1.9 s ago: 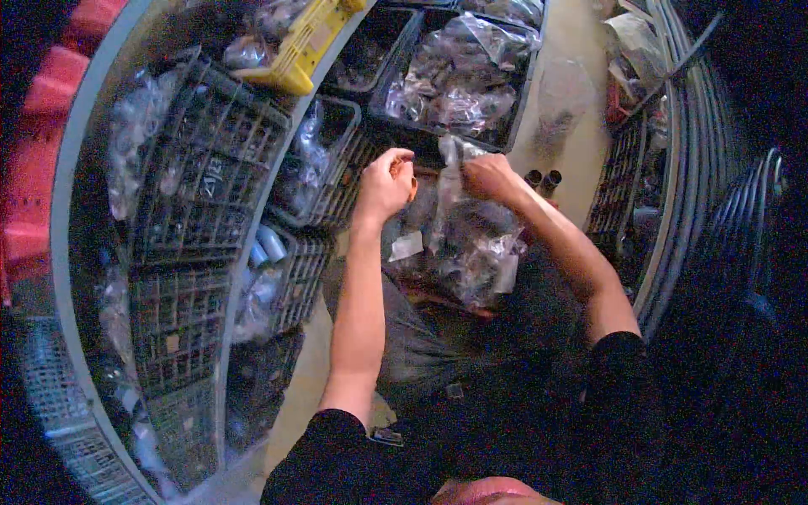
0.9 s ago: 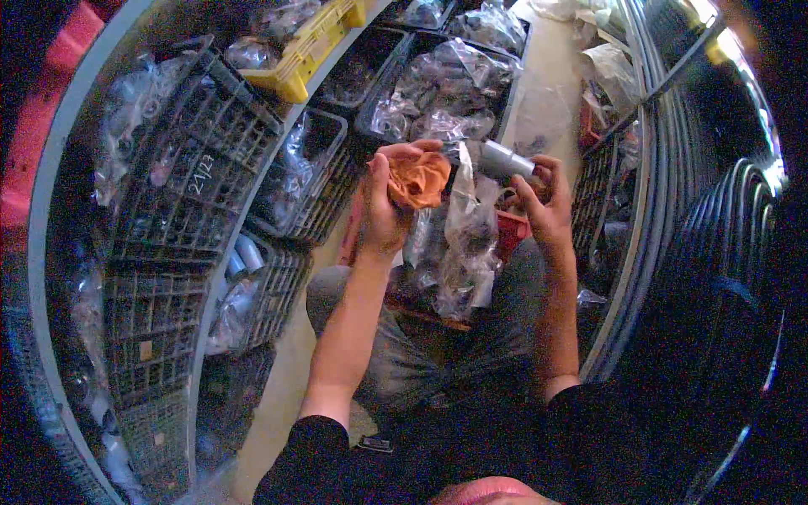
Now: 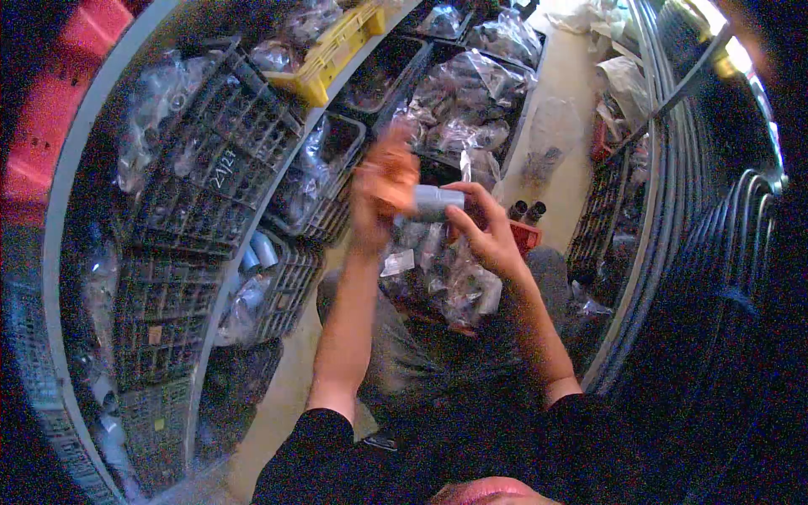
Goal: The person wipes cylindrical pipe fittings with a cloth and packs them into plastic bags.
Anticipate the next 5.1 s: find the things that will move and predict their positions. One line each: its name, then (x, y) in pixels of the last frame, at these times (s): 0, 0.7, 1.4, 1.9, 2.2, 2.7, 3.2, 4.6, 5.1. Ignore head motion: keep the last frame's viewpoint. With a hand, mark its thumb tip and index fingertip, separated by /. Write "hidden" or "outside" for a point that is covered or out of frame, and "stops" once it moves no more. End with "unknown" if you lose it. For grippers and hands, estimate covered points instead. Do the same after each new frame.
orange cloth: (391, 177) (398, 175) (464, 187) (455, 179) (437, 168) (428, 173) (412, 170) (415, 186) (415, 186)
gray pipe fitting: (437, 202) (473, 204) (485, 176) (481, 185) (468, 176) (452, 167) (437, 185) (553, 195) (542, 198)
left hand: (379, 177)/(405, 171) (385, 172)/(399, 151) (468, 196)/(455, 154) (441, 185)/(436, 177) (450, 173)/(448, 175) (429, 173)/(427, 166) (408, 162)/(420, 162) (410, 166)/(411, 168) (417, 168)/(416, 172)
right hand: (455, 205)/(455, 187) (476, 202)/(480, 176) (481, 168)/(483, 156) (484, 158)/(460, 181) (461, 177)/(470, 158) (452, 179)/(458, 154) (457, 206)/(452, 165) (553, 184)/(547, 191) (536, 199)/(550, 192)

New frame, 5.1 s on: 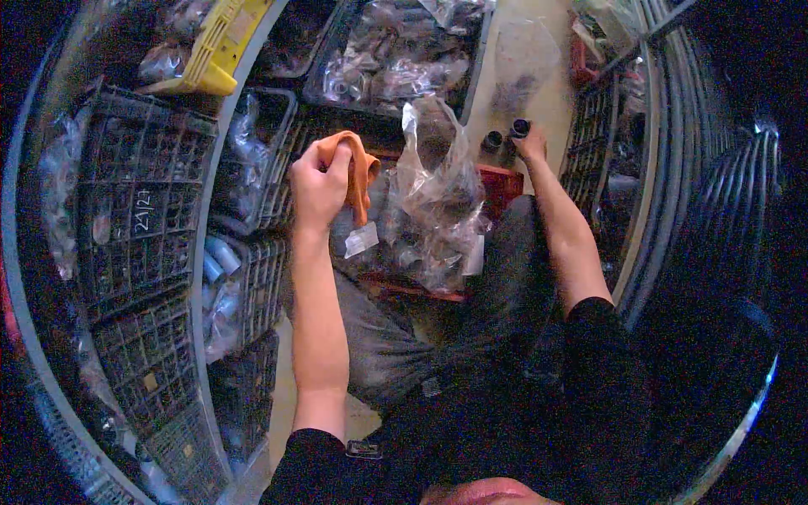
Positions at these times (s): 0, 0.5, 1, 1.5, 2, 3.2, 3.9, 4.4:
orange cloth: (350, 164) (357, 159) (346, 154) (332, 142) (315, 159) (372, 148) (356, 174) (388, 154)
clear plastic bag with white label: (438, 174) (438, 174) (444, 190) (387, 218) stops
gray pipe fitting: hidden hidden hidden (456, 126) (429, 186) (427, 205) (362, 208) (425, 177)
left hand: (346, 143)/(349, 145) (353, 144)/(354, 137) (342, 138)/(340, 124) (309, 135)/(317, 114) (286, 160)/(284, 130) (391, 178)/(369, 131) (339, 157)/(359, 155) (400, 177)/(361, 133)
right hand: (512, 135)/(528, 125) (505, 126)/(520, 104) (435, 163)/(435, 156) (481, 123)/(480, 100) (428, 190)/(441, 167) (446, 169)/(471, 137) (395, 209)/(382, 164) (444, 146)/(419, 168)

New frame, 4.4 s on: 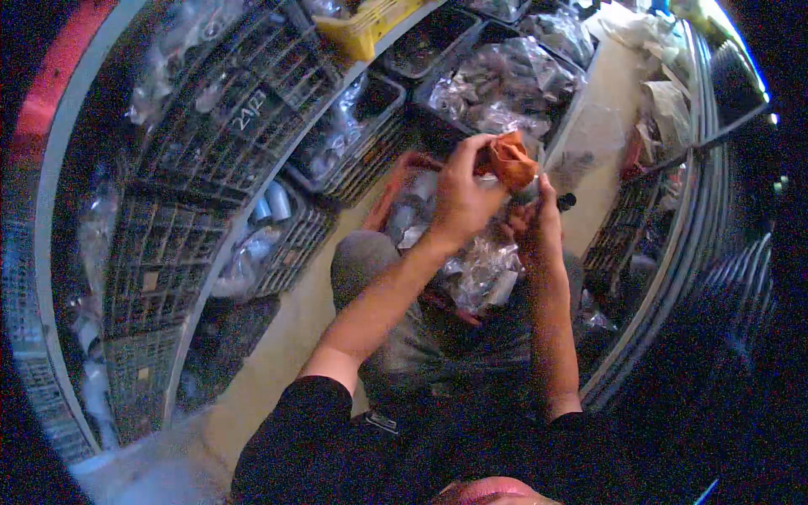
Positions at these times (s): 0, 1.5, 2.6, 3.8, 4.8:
orange cloth: (510, 160) (423, 133) (455, 147) (442, 144) (484, 160)
clear plastic bag with white label: (492, 227) (492, 227) (492, 227) (503, 211) (548, 195)
gray pipe fitting: (526, 189) (587, 176) (572, 194) stops
left hand: (510, 182)/(499, 138) (420, 126)/(416, 115) (455, 137)/(447, 125) (444, 135)/(437, 120) (482, 160)/(482, 155)
right hand: (544, 173)/(517, 183) (576, 186)/(600, 178) (561, 195)/(580, 186) (480, 174)/(479, 168) (522, 211)/(517, 202)

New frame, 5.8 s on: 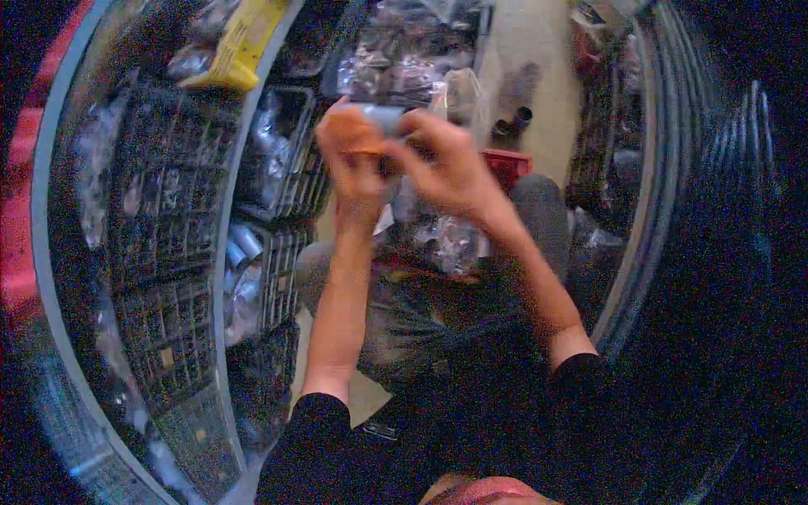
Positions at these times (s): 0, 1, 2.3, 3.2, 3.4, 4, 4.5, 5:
orange cloth: (351, 131) (396, 168) (391, 148) (364, 132) (303, 140) (352, 139) (366, 141) (435, 146)
gray pipe fitting: (383, 121) (447, 134) (428, 146) (402, 123) (520, 22) (496, 98) (493, 112) (492, 100)
left hand: (348, 145)/(354, 110) (386, 142)/(389, 137) (400, 157)/(385, 137) (366, 139)/(361, 116) (307, 143)/(302, 126) (351, 144)/(351, 125) (371, 146)/(369, 127) (444, 162)/(443, 126)
right hand: (397, 147)/(403, 136) (435, 138)/(440, 126) (423, 142)/(424, 130) (411, 125)/(394, 106) (515, 53)/(531, 28) (510, 116)/(500, 93) (497, 123)/(490, 110) (493, 84)/(492, 71)

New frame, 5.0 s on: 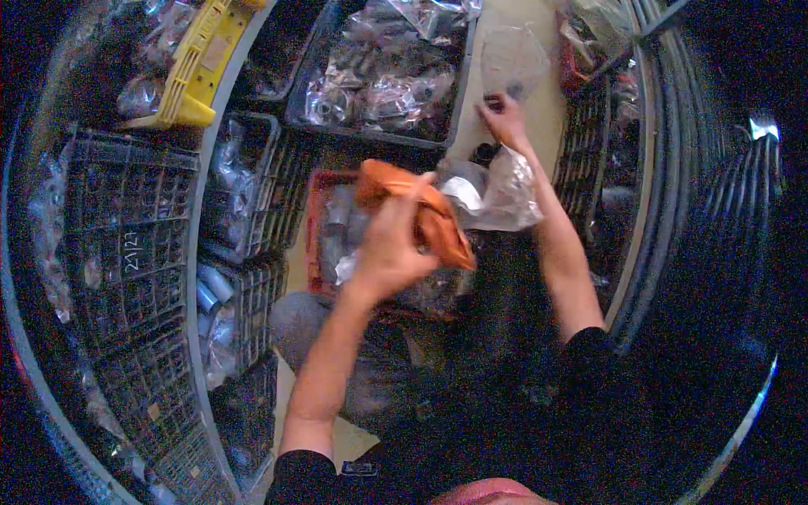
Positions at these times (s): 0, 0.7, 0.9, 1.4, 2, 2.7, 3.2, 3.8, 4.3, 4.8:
orange cloth: (417, 208) (371, 227) (359, 235) (349, 220) (358, 224) (375, 226) (417, 232) (323, 219) (359, 275) (335, 246)
clear plastic bag with white label: (490, 192) (405, 210) (396, 211) (391, 211) (454, 187) (475, 207) (445, 214) (374, 355) stops
gray pipe fitting: hidden hidden hidden hidden hidden hidden hidden (427, 188) (403, 219) (366, 226)
left hand: (426, 226)/(426, 186) (361, 235)/(367, 215) (353, 237)/(352, 221) (350, 229)/(351, 213) (357, 238)/(353, 222) (370, 236)/(368, 222) (412, 240)/(401, 202) (333, 234)/(325, 217) (388, 278)/(339, 240) (347, 240)/(310, 196)
right hand: (477, 112)/(477, 97) (411, 191)/(417, 185) (407, 200)/(407, 191) (399, 208)/(387, 185) (443, 167)/(442, 158) (449, 243)/(446, 240) (450, 222)/(447, 217) (451, 190)/(447, 170) (429, 191)/(405, 210) (373, 239)/(382, 199)

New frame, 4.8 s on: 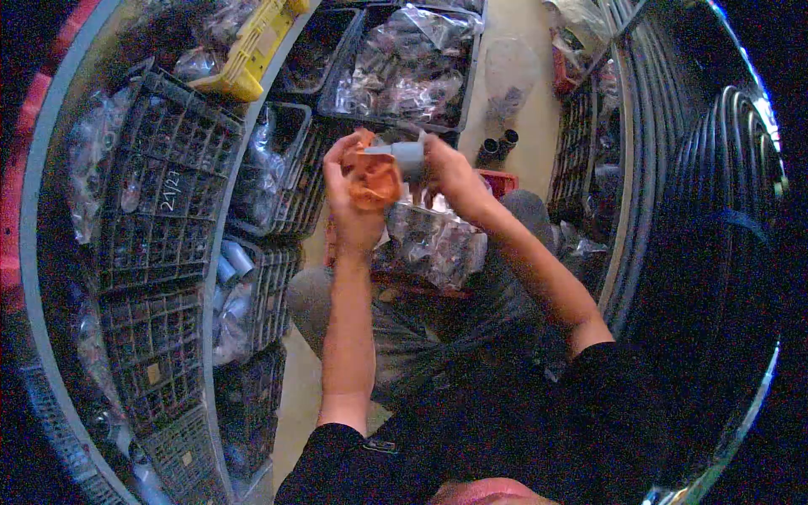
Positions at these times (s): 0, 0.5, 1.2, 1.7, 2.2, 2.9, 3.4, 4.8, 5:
orange cloth: (374, 177) (371, 170) (403, 182) (364, 177) (329, 175) (358, 171) (360, 167) (434, 178) (429, 186)
clear plastic bag with white label: (429, 205) (429, 205) (429, 205) (429, 205) (429, 205) (429, 205) (429, 205) (461, 152) (448, 151)
gray pipe fitting: (401, 158) (409, 150) (430, 162) (391, 169) (527, 121) (513, 128) (495, 130) hidden hidden
gray pipe fitting: hidden hidden hidden hidden (402, 139) (402, 139) (402, 139) (443, 136) (445, 141)
left hand: (386, 170)/(356, 137) (370, 161)/(367, 139) (414, 186)/(377, 146) (360, 167)/(344, 144) (324, 174)/(315, 154) (352, 173)/(349, 149) (359, 169)/(355, 146) (435, 163)/(436, 155) (439, 165)/(440, 154)
right hand: (407, 166)/(414, 139) (397, 177)/(414, 136) (428, 131)/(406, 160) (395, 180)/(402, 161) (517, 132)/(519, 110) (510, 135)/(510, 125) (499, 136)/(490, 126) (479, 81)/(468, 69) (470, 73)/(468, 58)

